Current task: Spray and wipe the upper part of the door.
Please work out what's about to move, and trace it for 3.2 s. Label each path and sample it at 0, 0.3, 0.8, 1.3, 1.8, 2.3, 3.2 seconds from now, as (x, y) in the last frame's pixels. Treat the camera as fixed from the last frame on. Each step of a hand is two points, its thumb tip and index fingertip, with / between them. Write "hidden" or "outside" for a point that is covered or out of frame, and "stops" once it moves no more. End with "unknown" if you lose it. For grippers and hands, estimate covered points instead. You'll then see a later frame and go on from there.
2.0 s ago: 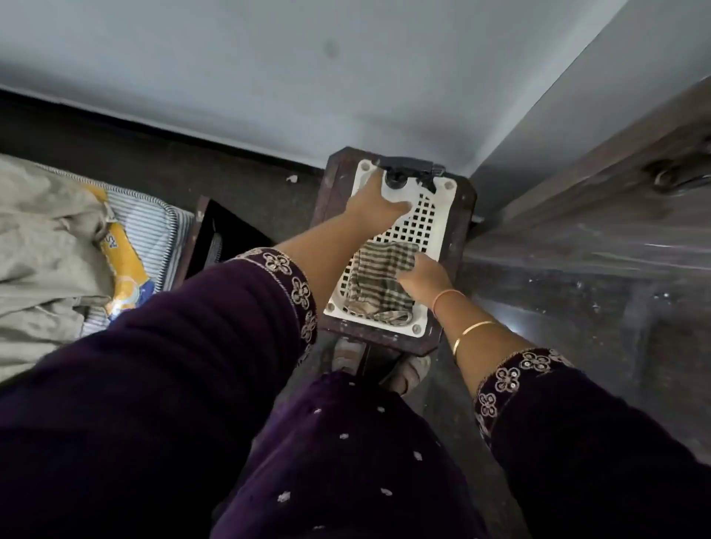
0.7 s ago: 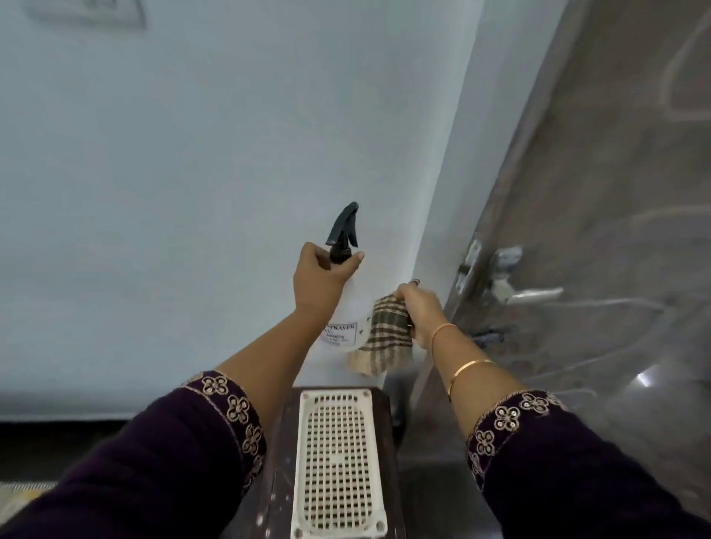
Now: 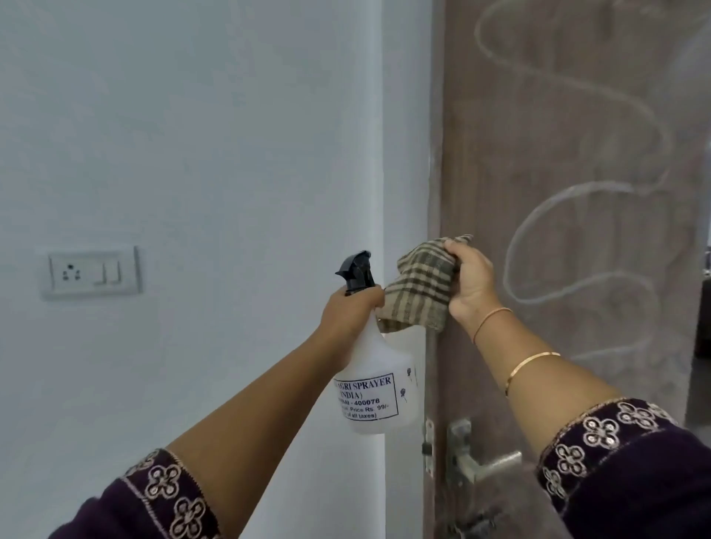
white spray bottle with black trigger: (371, 361) (408, 244) (478, 46) outside outside outside outside
checkered cloth: (422, 287) (466, 195) (561, 65) (547, 47) (535, 48) (532, 43) outside
left hand: (386, 303)/(385, 297) (427, 183)/(430, 168) outside outside outside outside outside
right hand: (437, 246)/(439, 246) (486, 149)/(491, 149) (587, 11)/(584, 21) outside outside outside outside

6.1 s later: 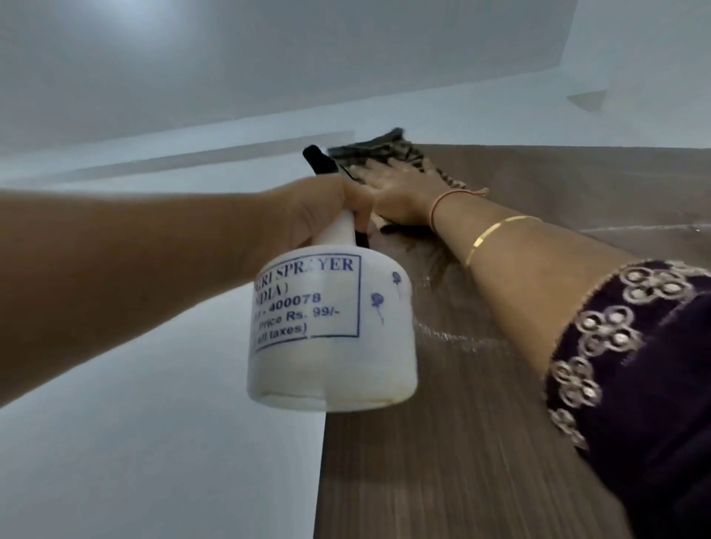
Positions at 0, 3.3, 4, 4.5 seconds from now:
white spray bottle with black trigger: (332, 291) (469, 175) (428, 184) (526, 211)
checkered cloth: (387, 161) (509, 184) (493, 213) outside
left hand: (363, 230)/(361, 228) (538, 131)/(524, 147) (491, 126)/(513, 140) (585, 150)/(600, 155)
right hand: (359, 180)/(359, 159) (476, 221)/(456, 186) (445, 221)/(431, 190) (704, 203)/(697, 190)

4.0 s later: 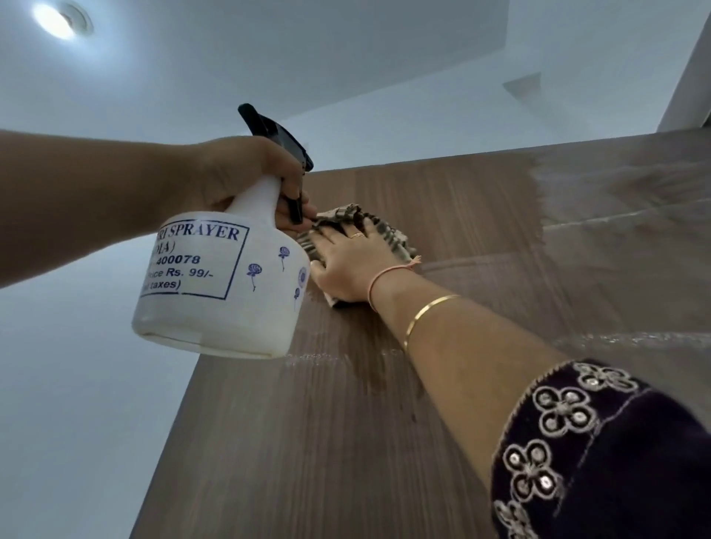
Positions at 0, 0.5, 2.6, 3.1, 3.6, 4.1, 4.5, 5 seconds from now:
white spray bottle with black trigger: (235, 250) (334, 253) hidden hidden (471, 241) (544, 254) (628, 222) (705, 167)
checkered cloth: (358, 239) (567, 193) (547, 179) (506, 153) (620, 147) (583, 183) (676, 174) outside
left hand: (284, 197)/(305, 204) (372, 200)/(392, 199) unknown
right hand: (309, 254)/(308, 224) (543, 207)/(552, 191) (534, 193)/(515, 177) (496, 192)/(495, 178) (591, 154)/(582, 152) (567, 196)/(546, 176) (627, 200)/(615, 177) (669, 212)/(654, 173)

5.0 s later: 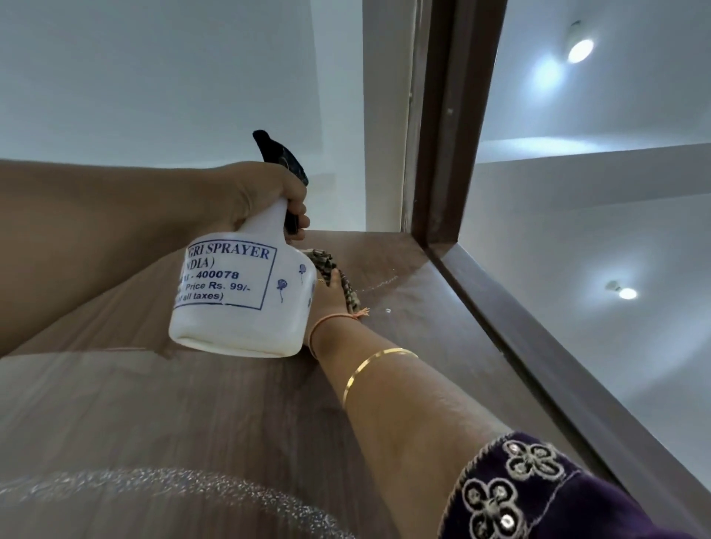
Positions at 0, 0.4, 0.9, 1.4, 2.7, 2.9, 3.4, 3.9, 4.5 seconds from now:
white spray bottle with black trigger: (248, 262) (224, 283) (205, 341) (221, 362) (297, 378) (328, 372) (308, 393) (212, 445) (43, 513)
checkered cloth: (331, 280) (320, 279) (381, 272) (398, 259) (406, 288) (407, 299) (428, 296) (369, 317) (370, 322)
left hand: (295, 211)/(304, 211) (272, 232)/(282, 233) (245, 279)/(257, 270) (271, 310)/(286, 300) (346, 312)/(359, 303) (368, 309)/(386, 305) (352, 321)/(366, 315) (269, 369)/(299, 357) (121, 413)/(177, 389)
right hand: (276, 305)/(284, 265) (267, 303)/(272, 261) (347, 279)/(366, 264) (368, 265)/(378, 258) (391, 298)/(374, 273) (394, 311)/(373, 281) (416, 305)/(402, 276) (326, 325)/(337, 287) (342, 335)/(347, 300)

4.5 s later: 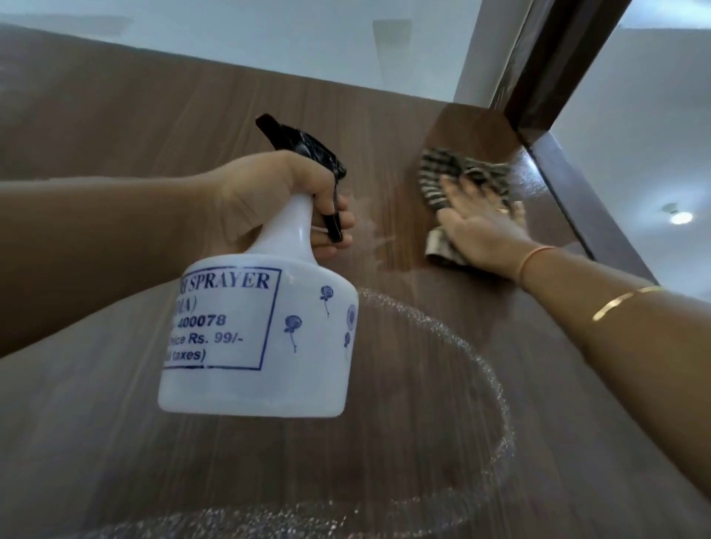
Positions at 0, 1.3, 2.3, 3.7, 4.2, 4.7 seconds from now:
white spray bottle with black trigger: (270, 289) (254, 358) (107, 355) outside outside outside
checkered cloth: (467, 200) (371, 218) (269, 219) (273, 227) (18, 209) (275, 202)
left hand: (314, 233)/(343, 224) (288, 283)/(300, 285) (127, 257)/(155, 253) outside outside outside
right hand: (441, 207)/(444, 176) (362, 229)/(358, 189) (234, 226)/(247, 180) (225, 222)/(277, 199) outside (234, 203)/(275, 177)

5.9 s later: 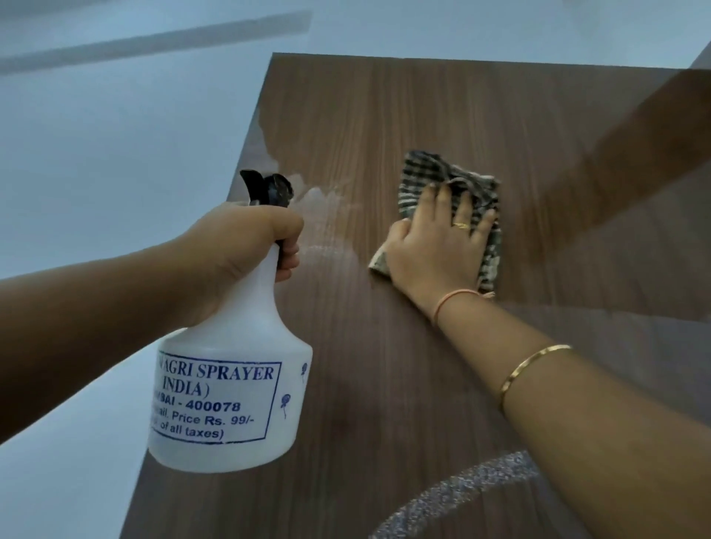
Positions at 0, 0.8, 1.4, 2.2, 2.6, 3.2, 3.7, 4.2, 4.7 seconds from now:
white spray bottle with black trigger: (240, 339) (171, 244) (149, 264) (121, 294) (131, 305) (54, 368) (29, 444) (34, 476) (260, 493)
checkered cloth: (444, 220) (327, 235) (268, 148) (259, 172) (389, 168) (236, 248) (344, 271) (249, 306) (461, 304)
left hand: (295, 250)/(296, 249) (205, 167)/(210, 166) (185, 195)/(194, 196) (180, 219)/(184, 224) (192, 231)/(198, 233) (152, 260)/(155, 265) (151, 310)/(155, 309) (163, 359)/(165, 353) (293, 403)/(324, 385)
right hand: (408, 219)/(436, 183) (286, 238)/(310, 191) (230, 152)/(238, 122) (221, 173)/(230, 138) (351, 168)/(373, 138) (193, 254)/(206, 206) (299, 279)/(324, 235) (199, 318)/(201, 265) (429, 320)/(423, 269)

